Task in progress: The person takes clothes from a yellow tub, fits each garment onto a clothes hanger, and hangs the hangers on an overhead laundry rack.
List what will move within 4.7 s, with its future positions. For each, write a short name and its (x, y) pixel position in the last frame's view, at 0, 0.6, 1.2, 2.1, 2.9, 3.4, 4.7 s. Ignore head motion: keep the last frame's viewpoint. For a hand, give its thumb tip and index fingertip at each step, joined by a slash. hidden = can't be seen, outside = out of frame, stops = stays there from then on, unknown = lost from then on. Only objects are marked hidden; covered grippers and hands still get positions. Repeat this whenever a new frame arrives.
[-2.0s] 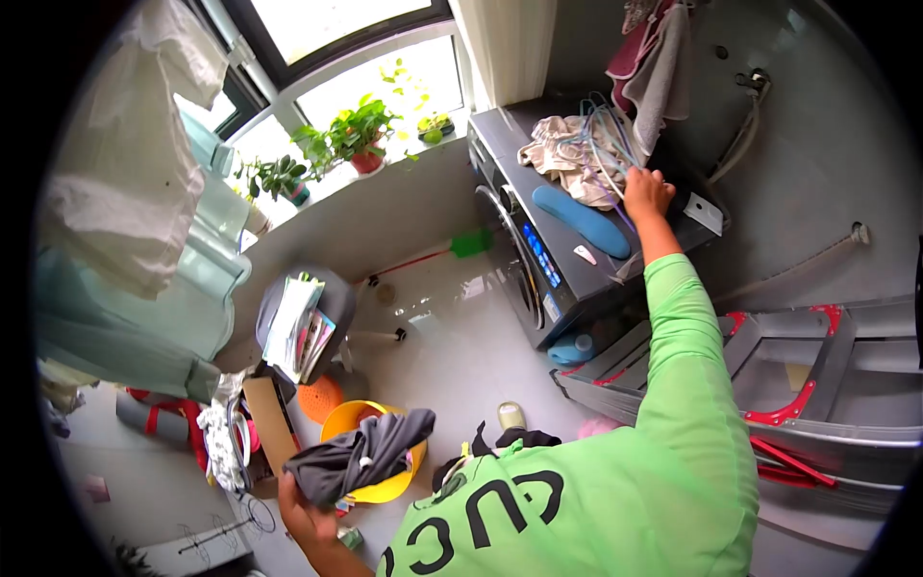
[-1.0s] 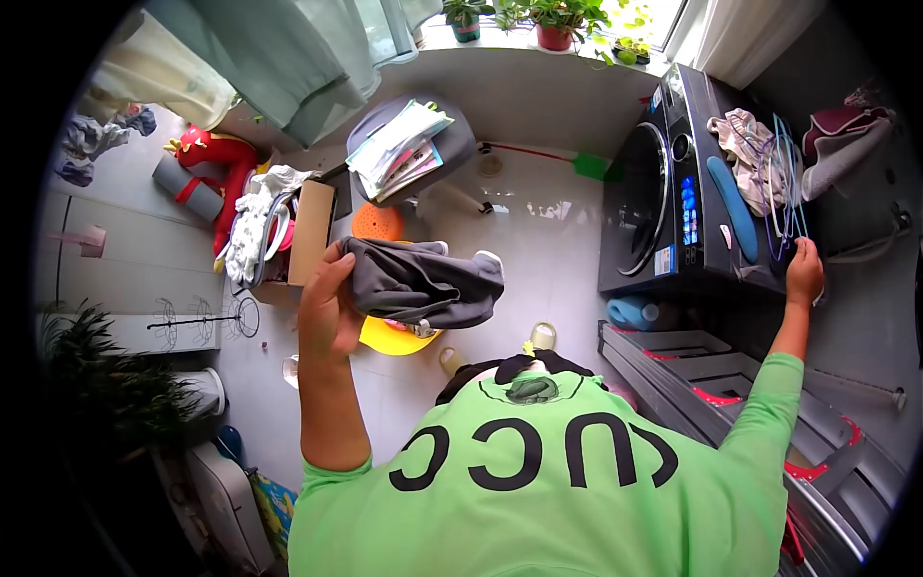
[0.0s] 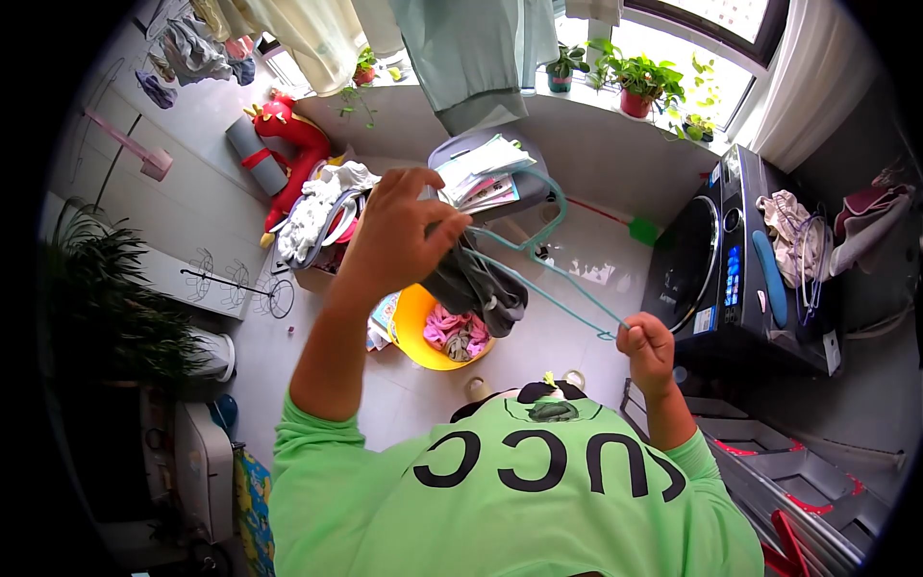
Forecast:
dark gray T-shirt: (473, 283) (426, 265) (366, 271) (303, 285) (260, 225) (223, 82) (259, 11)
teal hanger: (537, 267) (569, 195) (305, 197) (230, 202) (186, 144) hidden hidden
left hand: (449, 215)/(450, 206) (384, 158)/(401, 142) (206, 211)/(213, 193) (182, 233)/(190, 219) (176, 189)/(177, 177) (210, 203)/(212, 198) (250, 249)/(253, 247)
right hand: (633, 328)/(619, 336) (475, 310)/(469, 264) (528, 261)/(520, 233) (314, 158)/(315, 155) (205, 126)/(212, 135) unknown

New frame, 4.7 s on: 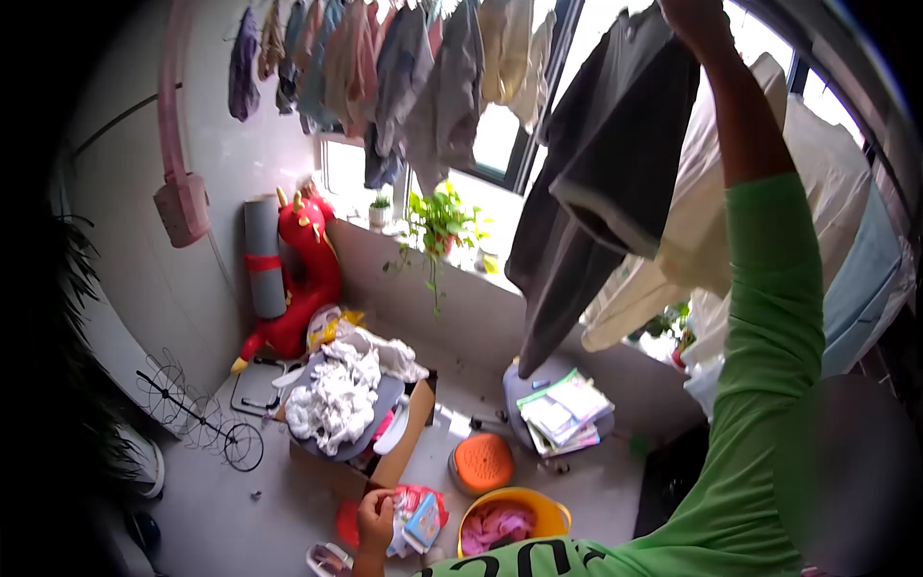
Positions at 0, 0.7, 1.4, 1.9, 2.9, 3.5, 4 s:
dark gray T-shirt: (606, 173) hidden hidden hidden (581, 288) stops
gray tank top: hidden (526, 530) (497, 549) (533, 544) (590, 563) (636, 567) (699, 576)
left hand: (389, 500)/(391, 496) (450, 561)/(441, 567) outside outside/(531, 568) (550, 544)/(554, 552) (636, 555)/(648, 534) (652, 551)/(667, 538)
right hand: outside (537, 561)/(536, 567) (487, 559)/(486, 558) (537, 574)/(531, 564) (657, 558)/(648, 555) (739, 554)/(738, 536) (777, 572)/(782, 553)

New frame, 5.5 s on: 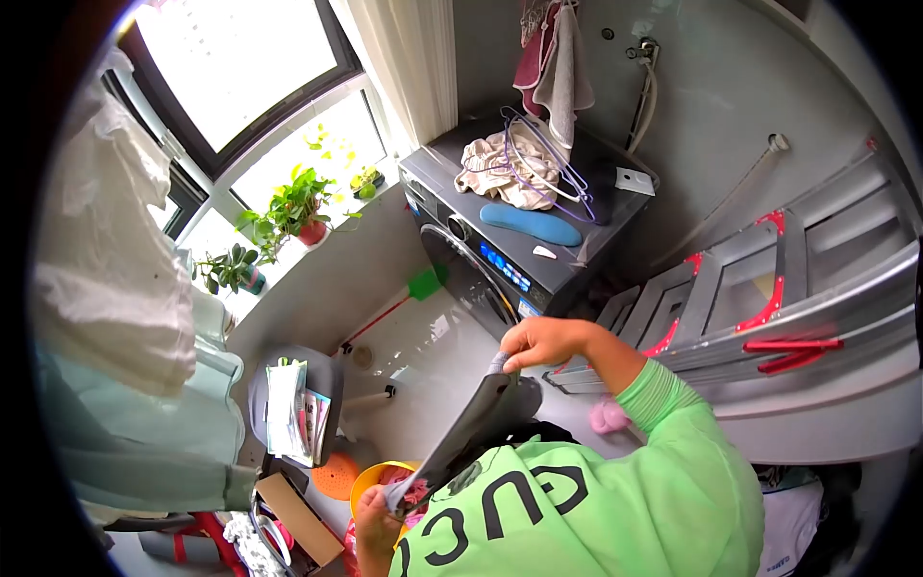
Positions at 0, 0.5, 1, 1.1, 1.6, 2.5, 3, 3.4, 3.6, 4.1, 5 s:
gray tank top: (473, 430) (408, 444) (432, 420) (443, 416) (443, 423) (439, 433) (430, 436) (406, 446) (403, 449) (341, 485) (307, 510)
light blue hanger: (555, 159) (555, 159) (543, 144) (545, 143) (544, 140) (519, 170) (508, 175) (504, 184) (495, 206) (386, 355) (325, 430)
purple hanger: (545, 166) (545, 166) (541, 143) (537, 144) (539, 140) (548, 168) (537, 164) (534, 169) (543, 188) stops
left hand: (384, 493)/(394, 494) (364, 469)/(371, 464) (362, 474)/(372, 468) (366, 474)/(377, 469) (378, 477)/(380, 469) (379, 480)/(383, 474) (378, 475)/(379, 468) (354, 478)/(352, 470) (351, 482)/(349, 474) (276, 488)/(272, 472) (255, 504)/(233, 489)
right hand: (509, 360)/(502, 357) (557, 212)/(571, 172) (567, 187)/(571, 178) (570, 183)/(573, 177) (582, 167)/(583, 165) (569, 199)/(578, 174) (564, 188)/(562, 186) (565, 185)/(560, 194) (554, 204)/(553, 205) (507, 301)/(499, 305) (437, 339)/(431, 346)

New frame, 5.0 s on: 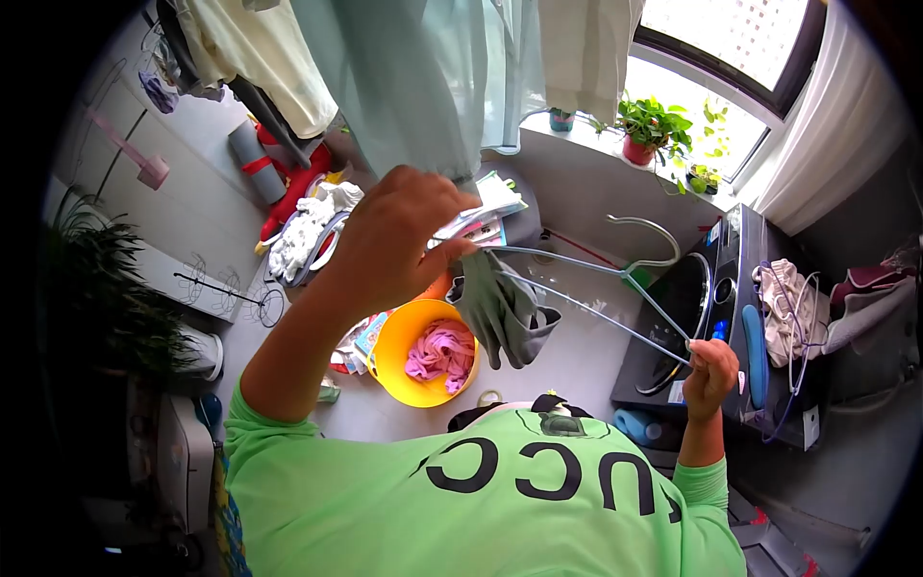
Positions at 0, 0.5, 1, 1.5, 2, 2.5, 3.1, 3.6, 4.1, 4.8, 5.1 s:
gray tank top: (502, 306) (501, 325) (492, 315) (511, 318) (527, 321) (505, 312) (665, 335) (906, 283) hidden (795, 44) (795, 44)
light blue hanger: (606, 291) (635, 270) (611, 271) (507, 253) (532, 260) (521, 262) (739, 212) hidden hidden hidden hidden
left hand: (465, 241)/(471, 209) (496, 261)/(499, 247) (436, 255)/(445, 251) (360, 259)/(367, 255) (379, 271)/(383, 262) (369, 266)/(373, 261) (407, 220)/(418, 147) (391, 260)/(402, 245) (366, 303)/(382, 291) (399, 346)/(401, 345) (396, 385)/(402, 392)
right hand: (698, 348)/(693, 345) (738, 323)/(727, 311) (575, 319)/(568, 320) (690, 298)/(670, 285) (682, 314)/(685, 296) (658, 349)/(664, 325) unknown

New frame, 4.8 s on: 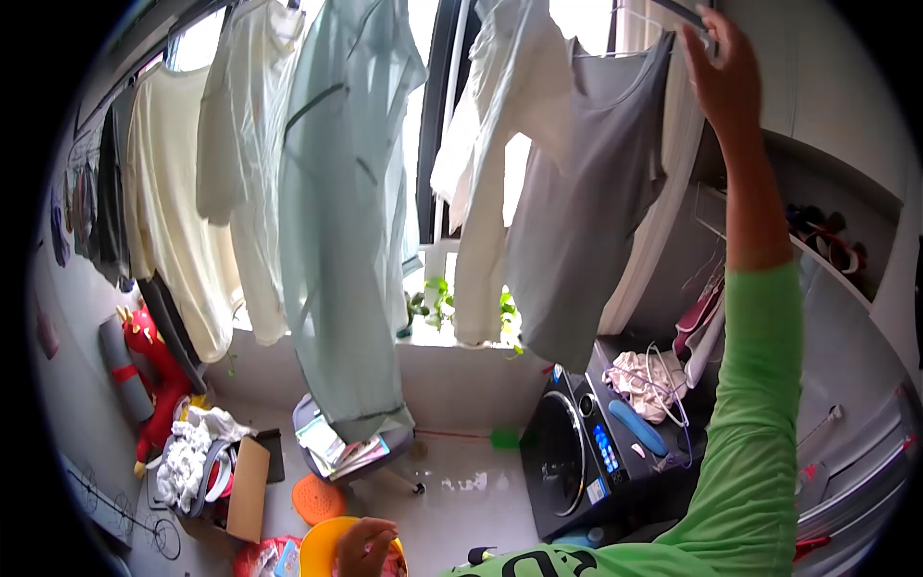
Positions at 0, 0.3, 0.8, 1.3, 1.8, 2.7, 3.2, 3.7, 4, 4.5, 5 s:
pink towel bundled with patterned cloth: (365, 568) (365, 568) (365, 568) (365, 568) (365, 568) (360, 566) outside outside outside outside outside
blue-gray underwear with navy waistband: hidden hidden hidden hidden hidden hidden (335, 553) (335, 553) (357, 560) (325, 548) (312, 549)
left hand: (390, 538)/(389, 537) (390, 576)/outside outside outside outside outside outside outside outside outside (320, 565)/(312, 549)
right hand: (692, 34)/(702, 20) (486, 495)/(513, 497) (452, 554)/(466, 557) outside outside outside outside (360, 575)/outside (370, 573)/(371, 573) (350, 554)/(353, 548) (301, 516)/(305, 513)

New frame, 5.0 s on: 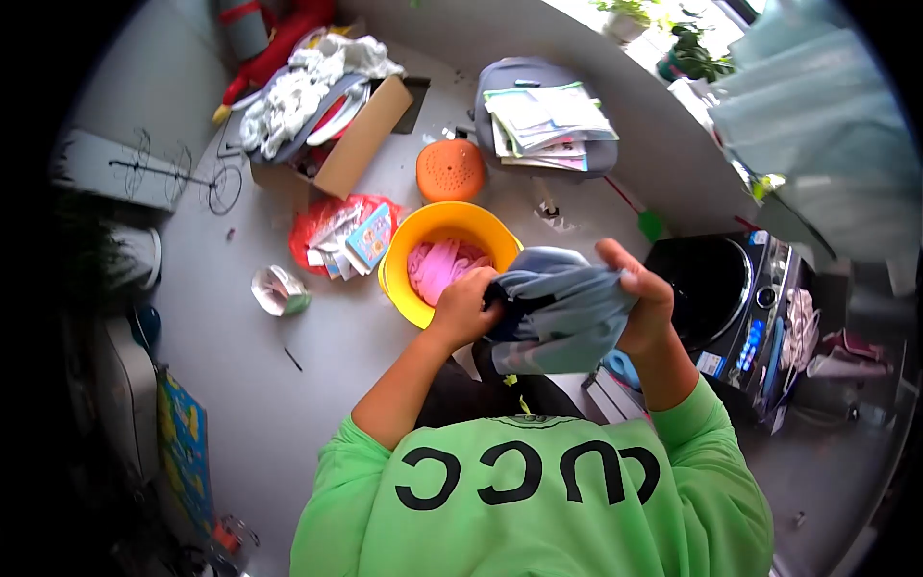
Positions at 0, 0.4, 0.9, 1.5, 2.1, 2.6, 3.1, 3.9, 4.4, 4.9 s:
purple hanger: hidden hidden hidden hidden (812, 420) (814, 369) (835, 386) (712, 527) outside outside
white hanger: hidden hidden hidden hidden (805, 357) (805, 357) (819, 369) (812, 380) stops
blue-gray underwear with navy waistband: (560, 310) (551, 328) (495, 283) (577, 324) (615, 390) (650, 365) (642, 356) (550, 380) (511, 492) (444, 566)
left hand: (498, 304)/(497, 275) (537, 329)/(551, 268) (427, 196)/(452, 133) (509, 248)/(487, 231) (598, 352)/(591, 346) (672, 362)/(665, 355) (669, 351)/(664, 343) (581, 374)/(548, 367) (584, 505)/(564, 486) outside
right hand: (627, 277)/(621, 266) (618, 329)/(649, 291) (611, 319)/(609, 292) (674, 350)/(680, 324) (650, 420)/(647, 402) (780, 404)/(785, 407) (800, 408)/(798, 405) (676, 453)/(671, 444) (583, 473)/(573, 464) (547, 561)/(497, 523)

